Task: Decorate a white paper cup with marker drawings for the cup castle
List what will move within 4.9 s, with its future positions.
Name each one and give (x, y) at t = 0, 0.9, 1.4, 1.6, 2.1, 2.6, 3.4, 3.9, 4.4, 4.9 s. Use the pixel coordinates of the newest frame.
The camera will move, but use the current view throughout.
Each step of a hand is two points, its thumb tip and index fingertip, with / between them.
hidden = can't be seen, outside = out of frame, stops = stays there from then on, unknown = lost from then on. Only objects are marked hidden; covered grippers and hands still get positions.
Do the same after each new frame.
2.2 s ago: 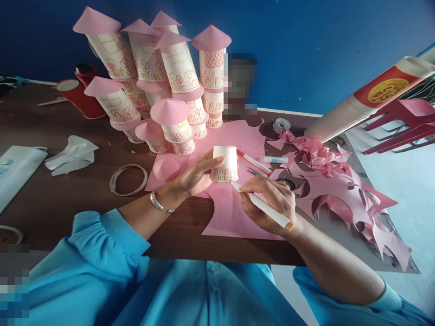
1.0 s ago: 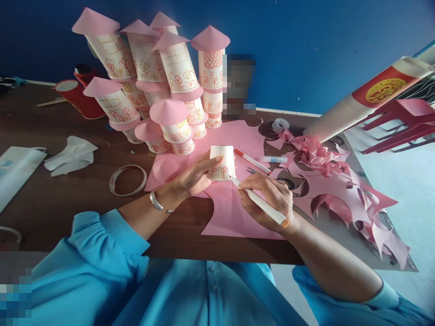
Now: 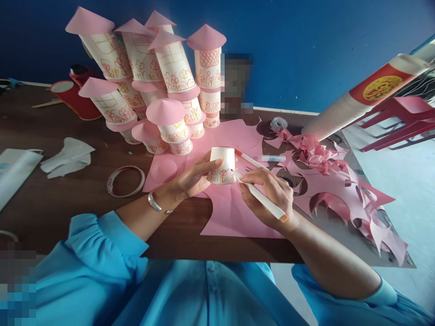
right hand: (242, 181)/(241, 185) (240, 186)/(238, 193) (242, 188)/(241, 196) (241, 187)/(241, 194) (238, 189)/(239, 196) (241, 186)/(241, 193) (243, 187)/(241, 196) (243, 185)/(242, 192) (243, 186)/(241, 193) (242, 190)/(239, 196)

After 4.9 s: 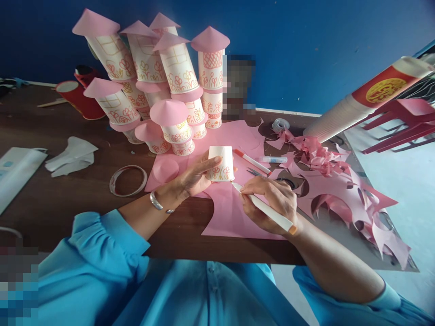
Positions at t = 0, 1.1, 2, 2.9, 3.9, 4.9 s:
white marker with orange end: (266, 209) (264, 201) (265, 200) (264, 205) (264, 204) (262, 208)
right hand: (244, 191)/(241, 196) (243, 184)/(242, 189) (245, 181)/(243, 185) (243, 188)/(242, 196) (243, 186)/(242, 194) (240, 189)/(239, 196)

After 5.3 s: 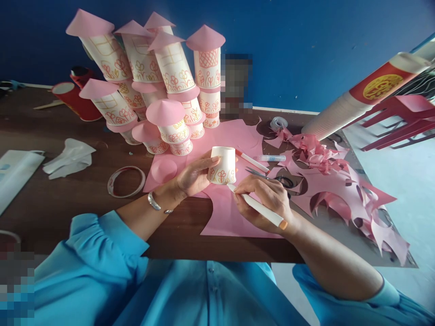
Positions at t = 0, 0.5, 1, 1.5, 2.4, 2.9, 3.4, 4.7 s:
white marker with orange end: (259, 207) (265, 205) (262, 208) (257, 206) (262, 203) (264, 203) (264, 200) (261, 205)
right hand: (237, 190)/(238, 199) (244, 186)/(243, 194) (240, 189)/(239, 196) (237, 188)/(236, 195) (241, 186)/(240, 193) (242, 184)/(240, 190) (242, 181)/(241, 185) (240, 187)/(239, 194)

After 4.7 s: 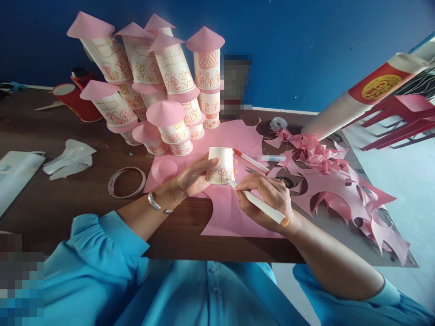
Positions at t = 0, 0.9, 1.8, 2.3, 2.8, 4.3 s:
white marker with orange end: (261, 205) (261, 206) (266, 206) (261, 205) (270, 208) (264, 200)

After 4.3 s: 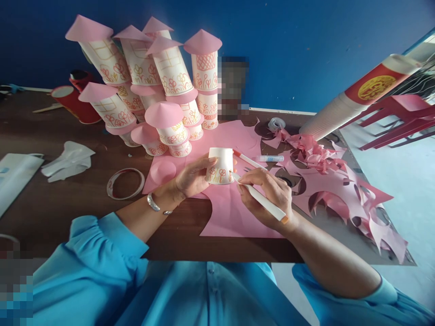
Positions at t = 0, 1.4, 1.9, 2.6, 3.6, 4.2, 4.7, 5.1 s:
white marker with orange end: (262, 200) (260, 206) (259, 206) (264, 206) (267, 208) (257, 210) (262, 206) (261, 203)
right hand: (241, 182)/(239, 187) (241, 188)/(239, 197) (239, 186)/(237, 195) (242, 188)/(241, 197) (244, 189)/(242, 197) (236, 191)/(234, 198) (241, 187)/(238, 193) (240, 184)/(237, 189)

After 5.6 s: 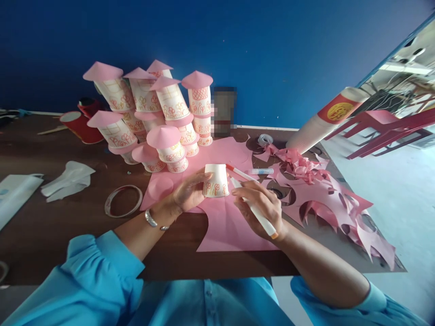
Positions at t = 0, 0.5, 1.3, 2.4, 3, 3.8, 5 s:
white marker with orange end: (258, 215) (236, 135) (248, 145) (252, 210) (250, 207) (249, 207) (249, 212)
right hand: (237, 196)/(231, 196) (235, 136)/(228, 132) (238, 144)/(231, 135) (234, 194)/(232, 199) (234, 194)/(231, 197) (234, 194)/(230, 197) (234, 197)/(231, 204)

